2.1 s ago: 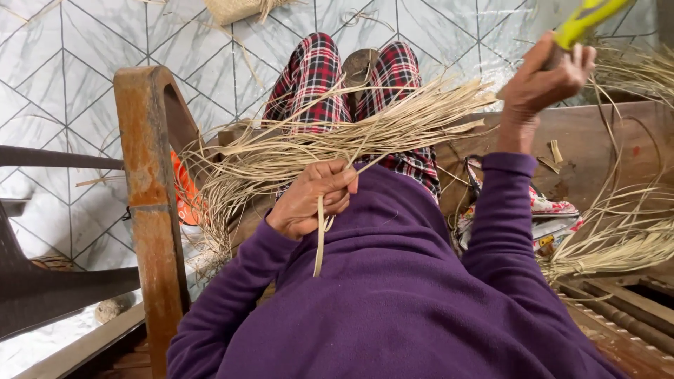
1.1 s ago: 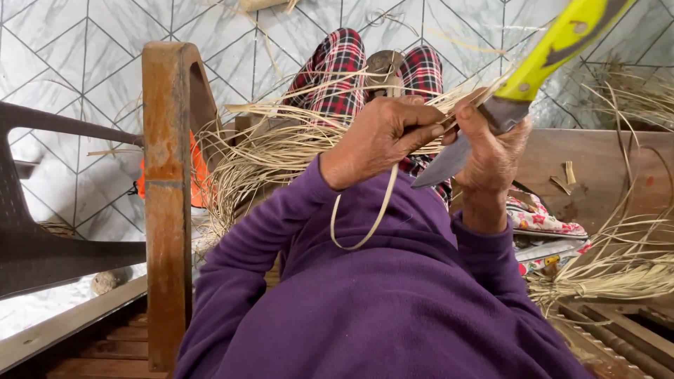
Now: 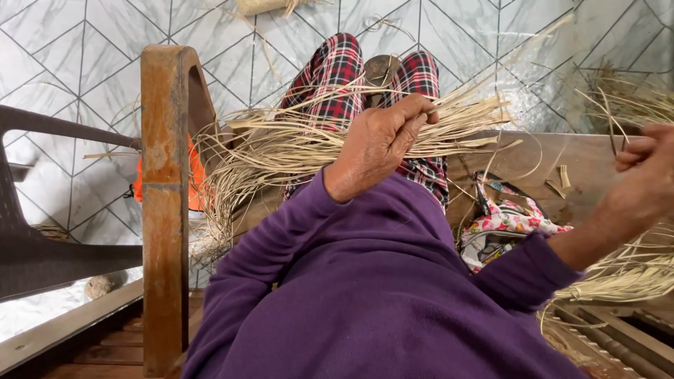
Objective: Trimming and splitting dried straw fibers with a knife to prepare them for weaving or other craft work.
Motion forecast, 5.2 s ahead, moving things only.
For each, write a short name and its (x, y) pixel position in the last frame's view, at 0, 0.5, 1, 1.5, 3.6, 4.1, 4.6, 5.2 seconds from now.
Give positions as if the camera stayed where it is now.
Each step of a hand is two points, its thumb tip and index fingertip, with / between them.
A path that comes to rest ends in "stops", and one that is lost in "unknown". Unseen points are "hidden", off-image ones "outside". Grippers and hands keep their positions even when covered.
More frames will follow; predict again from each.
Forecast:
knife with yellow-green handle: (596, 120) (540, 116) (606, 74) (459, 80) hidden (373, 103) (392, 57) (487, 39)
single long dried straw strip: (438, 103) (447, 117) (374, 115) (407, 95) (329, 122) (354, 104) (375, 135) (330, 125)
left hand: (424, 118)/(436, 116) (445, 127)/(441, 130) (383, 115)/(378, 128) (401, 110)/(393, 124) (327, 128)/(317, 136) (357, 112)/(350, 125) (376, 147)/(360, 164) (261, 171)/(263, 187)
right hand: (671, 141)/(652, 134) (517, 112)/(488, 114) (584, 62)/(603, 70) (438, 82)/(432, 87) unknown

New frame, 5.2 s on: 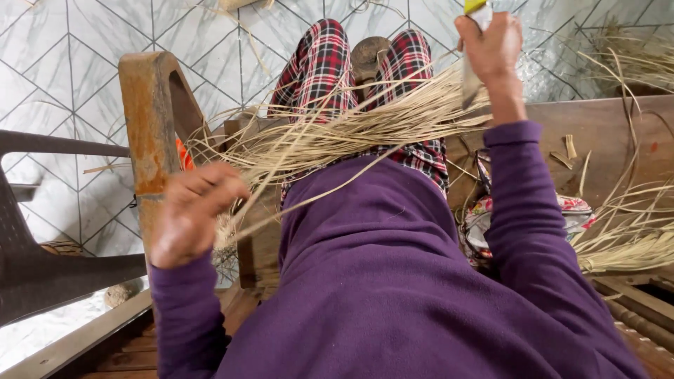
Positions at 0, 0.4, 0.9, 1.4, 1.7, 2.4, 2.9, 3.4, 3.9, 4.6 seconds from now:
knife with yellow-green handle: (477, 13) (474, 24) (416, 53) (547, 3) (577, 67) (521, 99) (583, 71) (615, 69) (596, 64) (493, 106)
single long dried straw strip: (316, 124) (381, 83) (377, 86) (392, 131) (391, 122) (423, 151) (371, 182) (358, 171) (405, 139) (426, 139)
left hand: (245, 184)/(249, 200) (199, 107)/(203, 75) (391, 106)/(384, 111) (382, 141)/(378, 152) (391, 125)/(389, 137) (421, 155)/(418, 152) (363, 184)/(359, 194) (347, 173)/(350, 181) (399, 144)/(390, 157) (419, 145)/(418, 145)
right hand: (460, 17)/(470, 34) (449, 36)/(456, 63) (394, 65)/(435, 91) (511, 6)/(525, 14) (601, 26)/(565, 14) (481, 100)/(467, 104) (544, 64)/(534, 69) (587, 50)/(569, 58) (575, 52)/(551, 54) (450, 117)/(443, 113)

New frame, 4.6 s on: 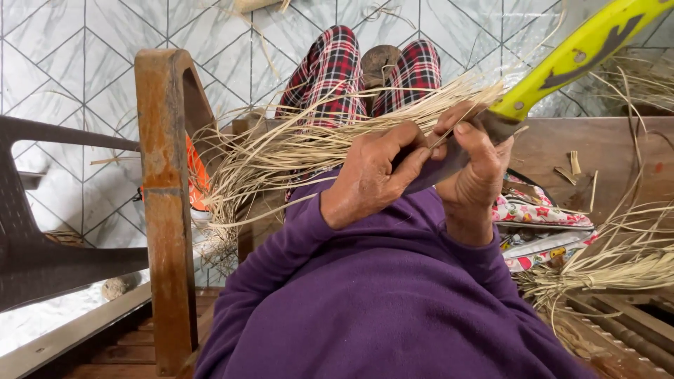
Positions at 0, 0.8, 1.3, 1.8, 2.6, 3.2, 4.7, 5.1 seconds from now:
knife with yellow-green handle: (501, 116) (531, 97) (553, 82) (601, 46) (470, 119) (456, 127) (445, 137) (439, 134)
single long dried straw strip: (434, 145) (431, 155) (400, 175) (381, 161) (420, 158) (412, 125) (407, 114) (404, 109)
left hand: (427, 150)/(426, 151) (430, 165)/(426, 166) (396, 179)/(387, 187) (375, 156)/(366, 169) (413, 111)/(416, 122) (395, 63)/(388, 82) (398, 118)/(403, 118) (394, 107)/(396, 111)
right hand: (459, 125)/(452, 120) (498, 102)/(489, 101) (520, 79)/(519, 79) (569, 35)/(553, 43) (421, 129)/(430, 131) (413, 141)/(421, 134) (401, 143)/(410, 148) (397, 139)/(406, 144)

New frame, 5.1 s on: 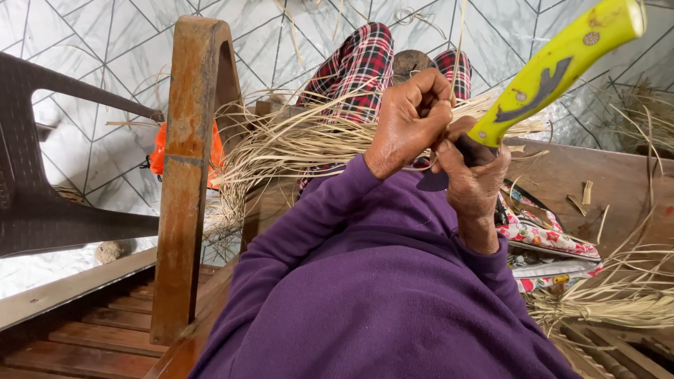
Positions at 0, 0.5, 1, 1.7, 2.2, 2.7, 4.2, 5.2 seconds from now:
knife with yellow-green handle: (481, 140) (482, 136) (504, 120) (489, 129) (474, 132) (497, 124) (518, 121) (536, 125)
single long dried straw strip: (452, 109) (452, 104) (462, 111) (455, 116) (448, 106) (460, 123) (465, 123) (480, 130)
left hand: (444, 106)/(447, 109) (448, 90)/(446, 100) (457, 106)/(456, 111) (448, 115)/(439, 123) (446, 103)/(442, 122) (439, 74)/(459, 85) (467, 122)/(469, 116) (475, 138)/(470, 138)
right hand: (437, 139)/(445, 146) (439, 137)/(443, 142) (459, 124)/(462, 127) (455, 131)/(454, 132) (440, 130)/(460, 130) (458, 121)/(463, 121) (467, 122)/(486, 117) (496, 120)/(507, 117)

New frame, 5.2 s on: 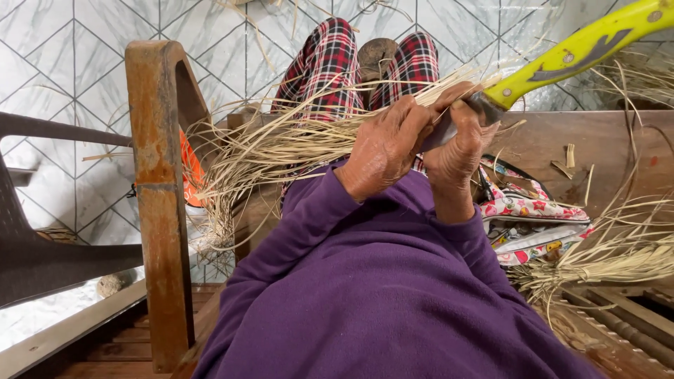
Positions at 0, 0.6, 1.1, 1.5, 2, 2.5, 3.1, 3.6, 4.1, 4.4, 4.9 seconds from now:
knife with yellow-green handle: (492, 102) (506, 90) (474, 105) (474, 104) (479, 106) (488, 101) (471, 104) (486, 98) (566, 74) (601, 73) (438, 94)
single long dried straw strip: (437, 116) (421, 125) (423, 112) (425, 115) (430, 121) (429, 129) (419, 115) (419, 121) (399, 116) (386, 107) (386, 94)
left hand: (431, 125)/(427, 125) (420, 124)/(417, 124) (422, 113)/(422, 112) (427, 117)/(425, 114) (432, 125)/(429, 119) (430, 135)/(429, 130) (415, 116)/(417, 121) (418, 122)/(418, 124) (393, 124)/(387, 133) (368, 113)/(365, 120) (387, 106)/(383, 107)
right hand: (453, 102)/(464, 98) (467, 91)/(468, 88) (428, 108)/(442, 102) (433, 106)/(444, 94) (445, 107)/(452, 105) (456, 102)/(456, 103) (436, 103)/(434, 108) (442, 101)/(450, 100) (522, 69)/(533, 69) (600, 36)/(598, 43) (411, 89)/(418, 92)

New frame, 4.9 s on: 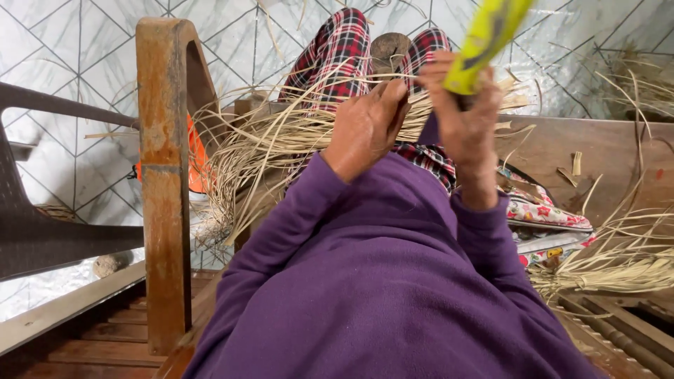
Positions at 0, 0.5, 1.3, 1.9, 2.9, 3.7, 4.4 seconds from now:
knife with yellow-green handle: (459, 89) (431, 75) (534, 11) (403, 85) (451, 12) (446, 24) (530, 81)
single long dried straw strip: (405, 86) (399, 102) (333, 137) (380, 110) (364, 72) (404, 76) (427, 84)
left hand: (405, 98)/(401, 99) (402, 113)/(386, 130) (333, 142)/(314, 158) (385, 124)/(373, 140) (249, 61)/(242, 24) (398, 66)/(401, 55) (420, 86)/(420, 101)
right hand: (431, 82)/(438, 86) (406, 66)/(418, 72) (507, 9)/(501, 21) (381, 69)/(385, 90) (429, 23)/(449, 48) (422, 32)/(455, 59) (497, 66)/(482, 72)

